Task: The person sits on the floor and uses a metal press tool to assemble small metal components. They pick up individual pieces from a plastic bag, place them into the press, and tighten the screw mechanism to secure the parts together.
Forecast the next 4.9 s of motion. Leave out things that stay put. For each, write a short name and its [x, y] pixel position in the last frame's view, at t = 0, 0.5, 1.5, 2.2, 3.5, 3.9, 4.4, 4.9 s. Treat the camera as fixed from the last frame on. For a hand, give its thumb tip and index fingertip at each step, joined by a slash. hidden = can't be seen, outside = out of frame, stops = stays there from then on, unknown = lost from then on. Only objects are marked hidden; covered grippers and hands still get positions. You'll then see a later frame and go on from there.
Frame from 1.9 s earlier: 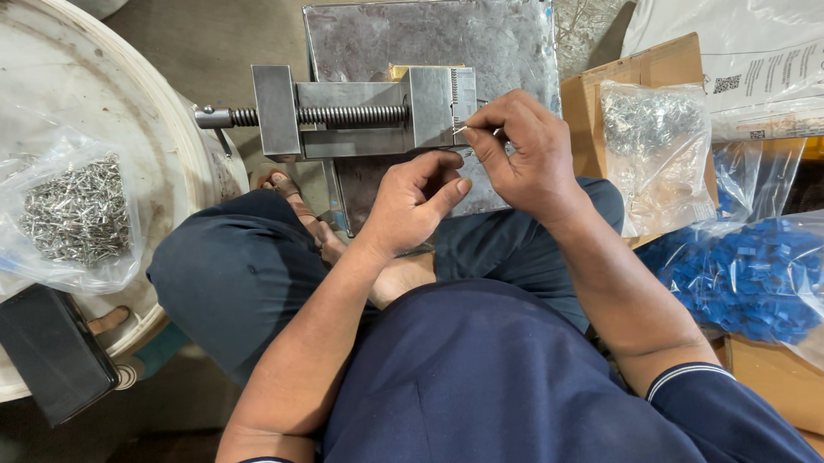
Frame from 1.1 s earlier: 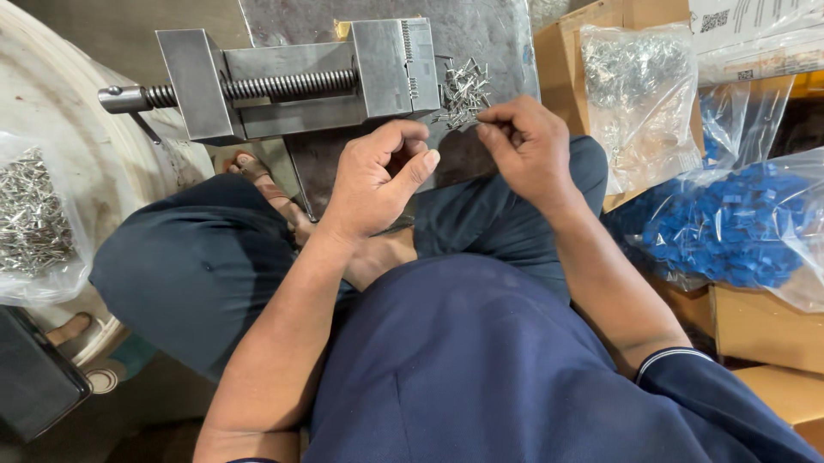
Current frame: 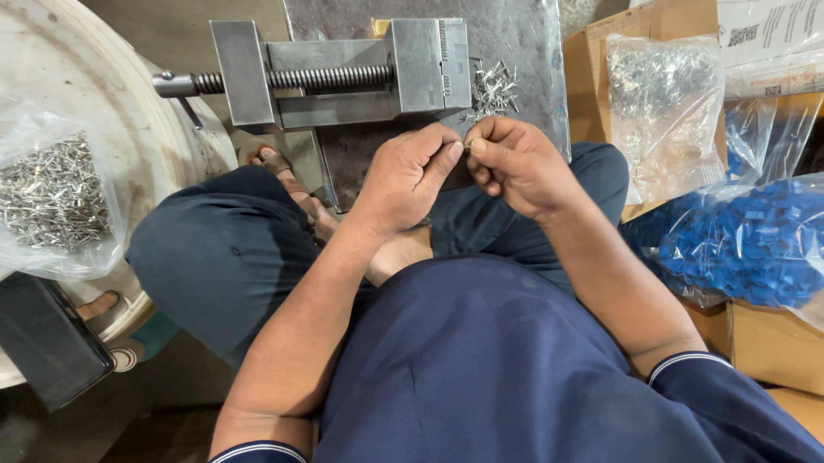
small metal pin: [466, 144] [457, 102] hidden hidden hidden hidden hidden hidden
small metal pin: hidden hidden hidden [489, 128] [455, 98] [453, 93] [453, 87] [452, 83]
right hand: [478, 145]/[473, 146] [471, 103]/[475, 95] [514, 123]/[516, 113] [496, 131]/[500, 126] [470, 96]/[472, 90] [469, 93]/[469, 84] [466, 85]/[469, 77] [467, 81]/[468, 75]

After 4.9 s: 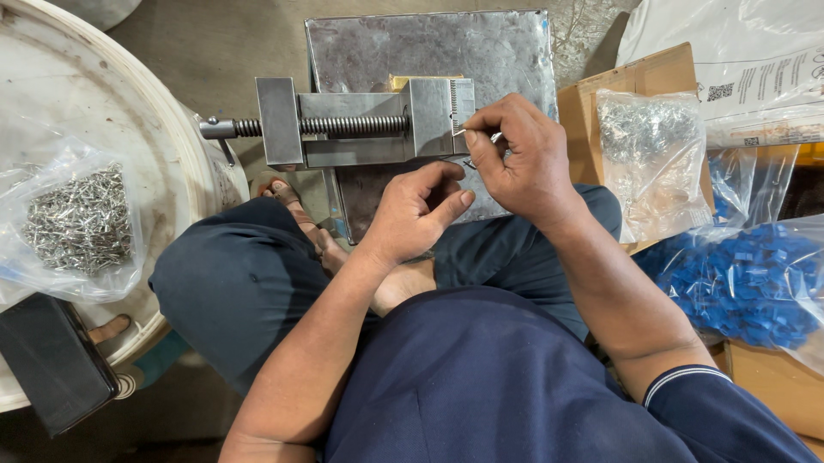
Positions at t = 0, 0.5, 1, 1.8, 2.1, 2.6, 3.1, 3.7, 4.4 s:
small metal pin: hidden hidden hidden [473, 180] [469, 184] [472, 193] [471, 150] [460, 139] hidden
right hand: [472, 131]/[473, 126] [490, 142]/[491, 126] [490, 180]/[492, 171] [478, 181]/[489, 177] [477, 188]/[486, 186] [490, 183]/[483, 194] [482, 156]/[487, 150] [471, 141]/[475, 135] [523, 143]/[526, 135]

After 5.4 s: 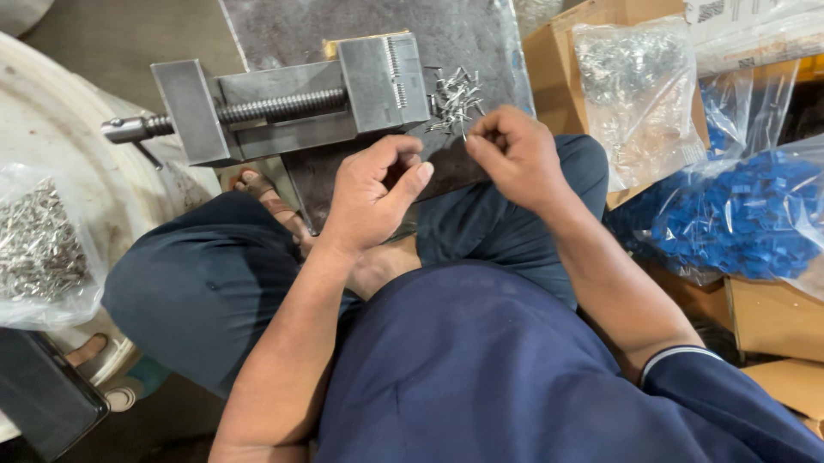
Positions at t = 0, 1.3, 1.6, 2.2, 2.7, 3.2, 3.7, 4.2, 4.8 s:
small metal pin: [465, 135] [411, 105] [409, 107] hidden hidden hidden hidden hidden hidden
small metal pin: hidden hidden hidden hidden [428, 126] [454, 135] [431, 147] [430, 150] [441, 121]
right hand: [469, 140]/[476, 134] [419, 104]/[423, 95] [419, 108]/[418, 94] [471, 139]/[474, 125] [436, 133]/[438, 121] [473, 126]/[469, 131] [449, 140]/[445, 141] [439, 150]/[441, 139] [457, 112]/[458, 109]

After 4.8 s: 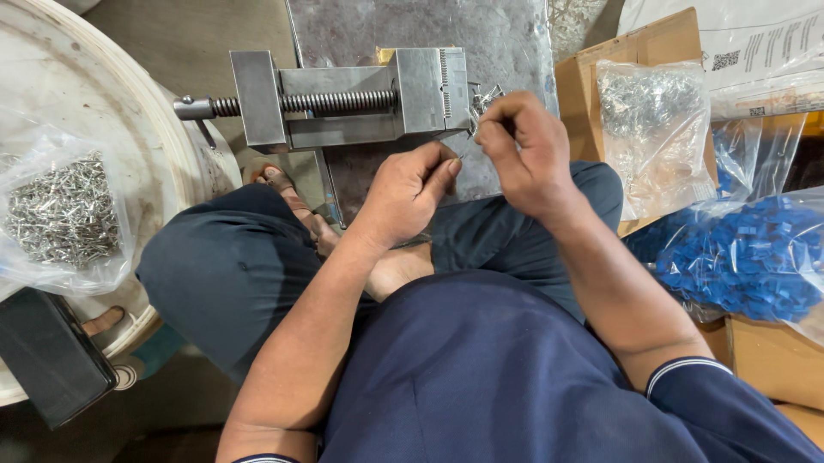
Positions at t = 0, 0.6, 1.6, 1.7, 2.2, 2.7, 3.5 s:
small metal pin: [474, 134] [453, 131] [456, 117] [456, 117] [456, 162] [458, 119] [453, 116]
right hand: [490, 126]/[490, 124] [469, 127]/[471, 140] [466, 104]/[470, 107] [468, 105]/[474, 103] [465, 168]/[463, 154] [471, 118]/[477, 112] [466, 116]/[466, 106]

